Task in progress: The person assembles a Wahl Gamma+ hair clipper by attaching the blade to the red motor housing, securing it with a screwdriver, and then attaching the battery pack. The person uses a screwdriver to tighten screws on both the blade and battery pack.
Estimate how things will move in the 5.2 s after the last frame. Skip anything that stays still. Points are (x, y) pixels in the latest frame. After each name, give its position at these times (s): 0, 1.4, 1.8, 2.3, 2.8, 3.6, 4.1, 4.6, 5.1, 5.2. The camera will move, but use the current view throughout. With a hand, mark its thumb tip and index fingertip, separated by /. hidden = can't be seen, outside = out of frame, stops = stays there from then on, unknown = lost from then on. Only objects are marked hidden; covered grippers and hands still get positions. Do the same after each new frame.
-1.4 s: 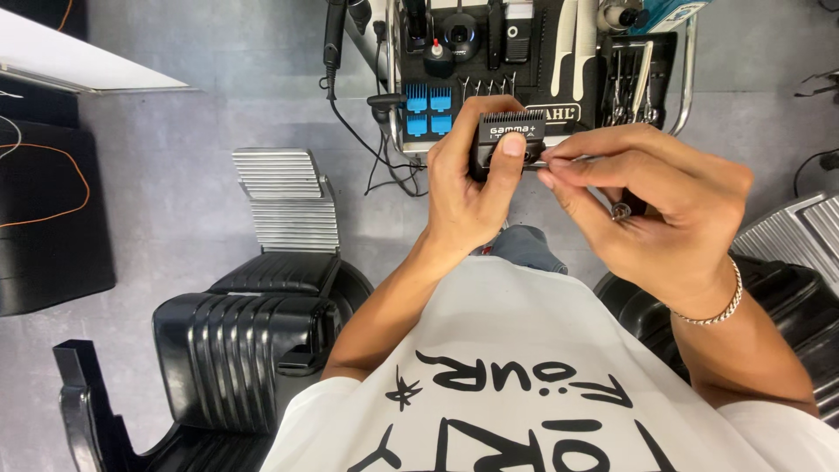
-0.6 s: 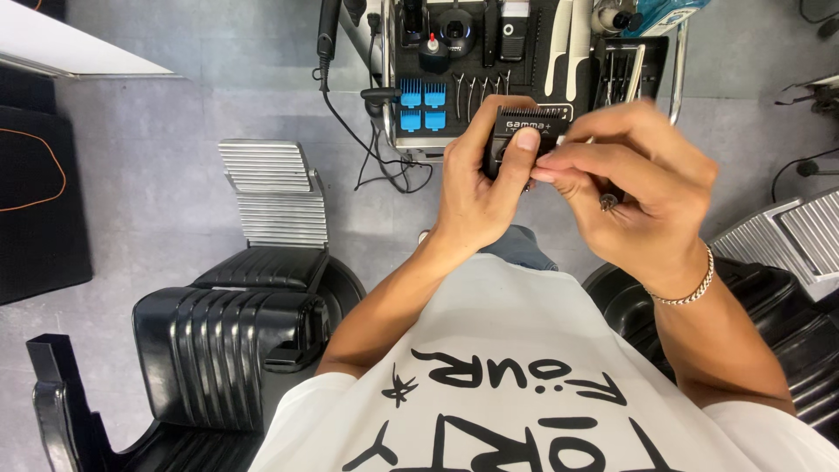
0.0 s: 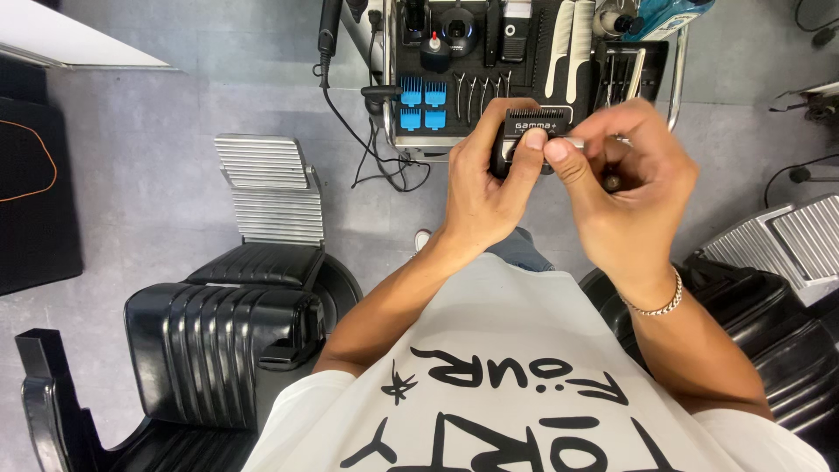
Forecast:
red and black hair clipper: (527, 142) (532, 146) (529, 143) (527, 142) (532, 134) (539, 138) (544, 139) (532, 136) (546, 139) (549, 141)
small black screwdriver: (612, 180) (619, 200) (604, 204) (664, 139) (648, 175) (600, 171) (612, 158) (611, 167) (604, 174) (597, 180)
left hand: (541, 130)/(536, 120) (549, 137)/(542, 117) (545, 136)/(543, 120) (540, 130)/(544, 114) (547, 121)/(547, 113) (556, 127)/(556, 110) (559, 130)/(555, 110) (548, 121)/(546, 106) (563, 129)/(565, 114) (567, 135)/(567, 122)
right hand: (553, 140)/(579, 139) (557, 154)/(571, 153) (538, 164)/(567, 151) (634, 159)/(628, 119) (660, 186)/(661, 155) (653, 177)/(606, 150) (627, 172)/(626, 153) (651, 159)/(628, 151) (641, 171)/(608, 153) (640, 173)/(610, 153)

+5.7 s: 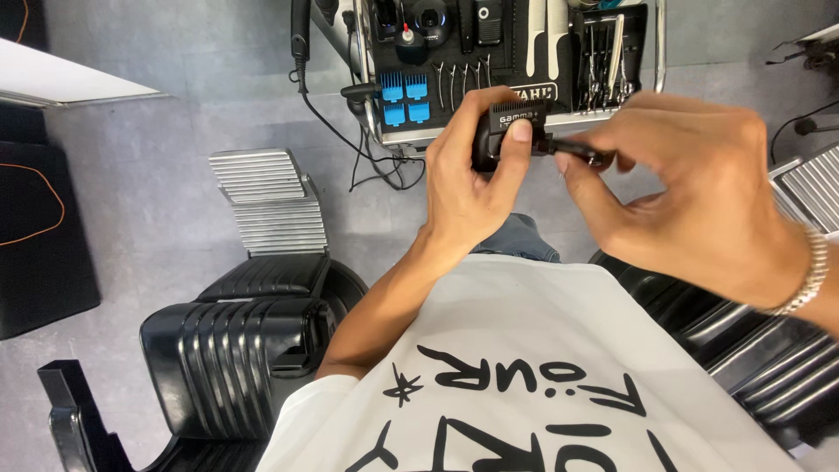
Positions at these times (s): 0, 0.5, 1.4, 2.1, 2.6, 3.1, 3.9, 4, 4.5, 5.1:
red and black hair clipper: (507, 135) (509, 132) (515, 138) (489, 128) (492, 129) (507, 141) (494, 130) (495, 132) (509, 142) (511, 144)
small black screwdriver: (578, 151) (583, 163) (555, 163) (556, 139) (559, 157) (565, 163) (594, 139) (595, 150) (559, 176) (557, 169)
left hand: (523, 121)/(514, 102) (522, 119)/(523, 103) (546, 143)/(540, 133) (505, 117)/(489, 93) (506, 115)/(512, 105) (537, 146)/(530, 133) (508, 119)/(500, 102) (507, 119)/(506, 103) (526, 136)/(526, 122) (528, 141)/(519, 129)
right hand: (578, 160)/(590, 146) (627, 152)/(588, 132) (615, 166)/(576, 141) (544, 148)/(556, 161) (599, 152)/(566, 140) (605, 179)/(561, 161) (580, 147)/(589, 131) (604, 157)/(597, 137) (585, 174)/(558, 161) (573, 166)/(559, 154)

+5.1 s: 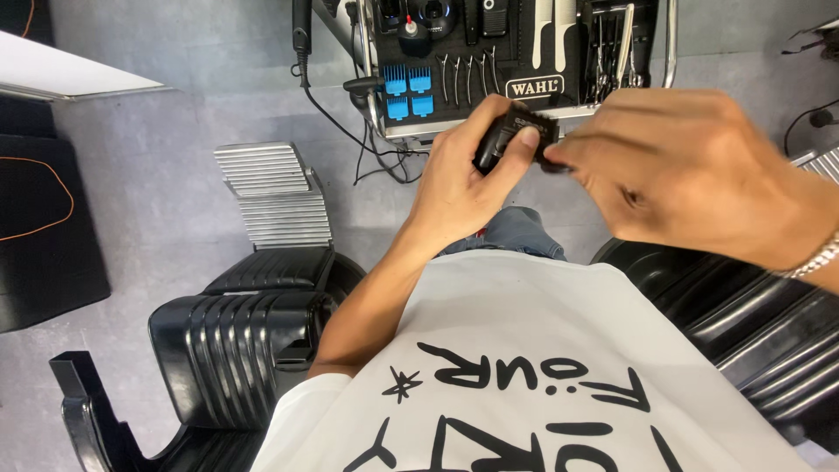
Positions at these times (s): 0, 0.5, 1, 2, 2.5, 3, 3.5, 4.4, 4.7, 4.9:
red and black hair clipper: (514, 139) (467, 133) (371, 199) (443, 193) (473, 192) (483, 182) (486, 181) (474, 168) stops
small black screwdriver: (561, 165) (629, 64) hidden hidden hidden hidden (543, 236) (547, 210) (539, 215) (544, 217)
left hand: (532, 136)/(523, 124) (476, 119)/(477, 106) (388, 189)/(376, 167) (469, 200)/(448, 159) (495, 220)/(470, 147) (456, 177)/(485, 150) (461, 178)/(484, 145) (458, 174)/(482, 138) (455, 165)/(479, 139) (462, 168)/(478, 138)
right hand: (578, 162)/(563, 149) (619, 78)/(621, 65) (497, 73)/(503, 86) (545, 108)/(553, 108) (488, 211)/(497, 200) (492, 197)/(494, 195) (492, 207)/(498, 197) (489, 180)/(482, 174) (482, 182)/(481, 169) (492, 179)/(485, 176)

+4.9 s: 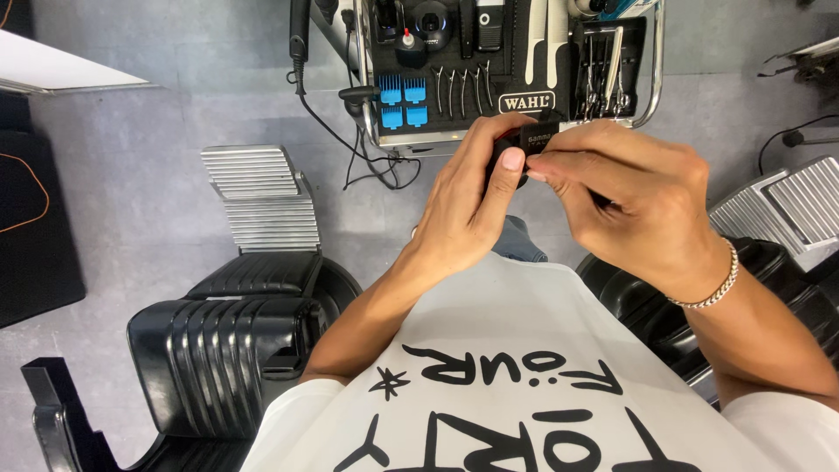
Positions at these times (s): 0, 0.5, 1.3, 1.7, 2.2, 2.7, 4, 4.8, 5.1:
red and black hair clipper: (523, 147) (520, 145) (529, 158) (525, 162) (534, 162) stops
small black screwdriver: (602, 199) (592, 192) (597, 190) (606, 172) (618, 147) (579, 178) (585, 174) (562, 183) (560, 180)
left hand: (516, 150)/(526, 123) (514, 149)/(526, 118) (501, 150)/(535, 124) (551, 185)/(539, 126) (552, 176)/(544, 124) (547, 186)/(543, 131) (540, 176)/(535, 120) (545, 193)/(543, 131) (543, 188)/(537, 129)
right hand: (546, 161)/(542, 157) (536, 162)/(541, 155) (528, 177)/(553, 153) (702, 41)/(674, 87) (635, 159)/(631, 124) (611, 202)/(566, 181) (607, 188)/(584, 166) (614, 208)/(570, 172) (618, 199)/(578, 165)

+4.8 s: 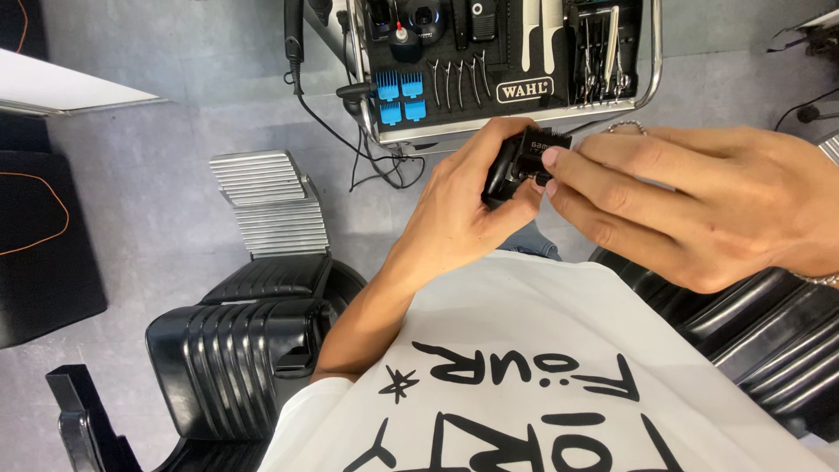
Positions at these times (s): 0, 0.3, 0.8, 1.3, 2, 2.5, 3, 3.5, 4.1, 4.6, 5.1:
red and black hair clipper: (519, 163) (521, 160) (506, 140) (521, 149) (519, 155) (505, 133) (513, 139) (561, 196) (591, 201) (536, 120) (592, 104)
small black screwdriver: (548, 180) (547, 176) (575, 158) (548, 175) (545, 171) (564, 151) (672, 78) (673, 157) (616, 151) (585, 148) hidden
left hand: (536, 190)/(530, 127) (533, 184)/(524, 126) (520, 157)/(500, 96) (528, 179)/(520, 117) (528, 179)/(523, 118) (517, 156)/(501, 91) (526, 165)/(505, 94) (605, 253)/(575, 125) (595, 267)/(618, 115) (584, 130)/(516, 33) (547, 123)/(523, 87)
right hand: (602, 201)/(554, 168) (606, 193)/(563, 160) (571, 174)/(573, 147) (595, 198)/(559, 168) (594, 188)/(551, 161) (556, 155)/(561, 137) (662, 91)/(665, 71) (643, 217)/(616, 128) (719, 217)/(637, 120) (581, 137)/(573, 99) (570, 149)/(543, 118)

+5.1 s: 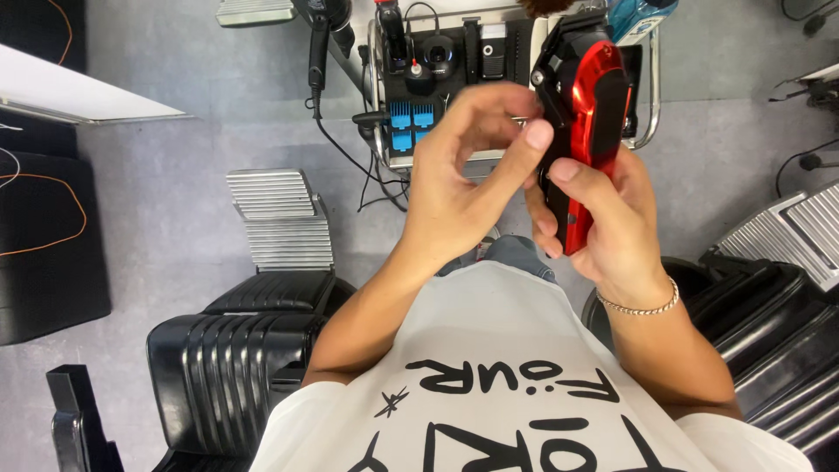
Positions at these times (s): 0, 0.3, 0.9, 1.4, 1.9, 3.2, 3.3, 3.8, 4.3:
red and black hair clipper: (585, 125) (578, 144) (610, 189) (610, 212) (609, 230) (631, 243) (643, 244) (656, 262) (641, 240)
small black screwdriver: hidden hidden hidden (563, 279) (564, 295) (595, 320) (606, 327) (621, 339) hidden
left hand: (542, 138)/(522, 106) (547, 156)/(529, 134) (617, 218)/(556, 175) (532, 200)/(540, 108) (556, 203)/(559, 140) (582, 248)/(547, 179) (585, 248)/(552, 175) (597, 254)/(564, 160) (583, 234)/(554, 130)
right hand: (564, 164)/(541, 136) (555, 195)/(527, 172) (614, 243)/(544, 202) (629, 296)/(565, 258) (623, 319)/(569, 284) (672, 327)/(591, 282) (684, 333)/(593, 266) (696, 351)/(593, 244) (675, 327)/(581, 214)

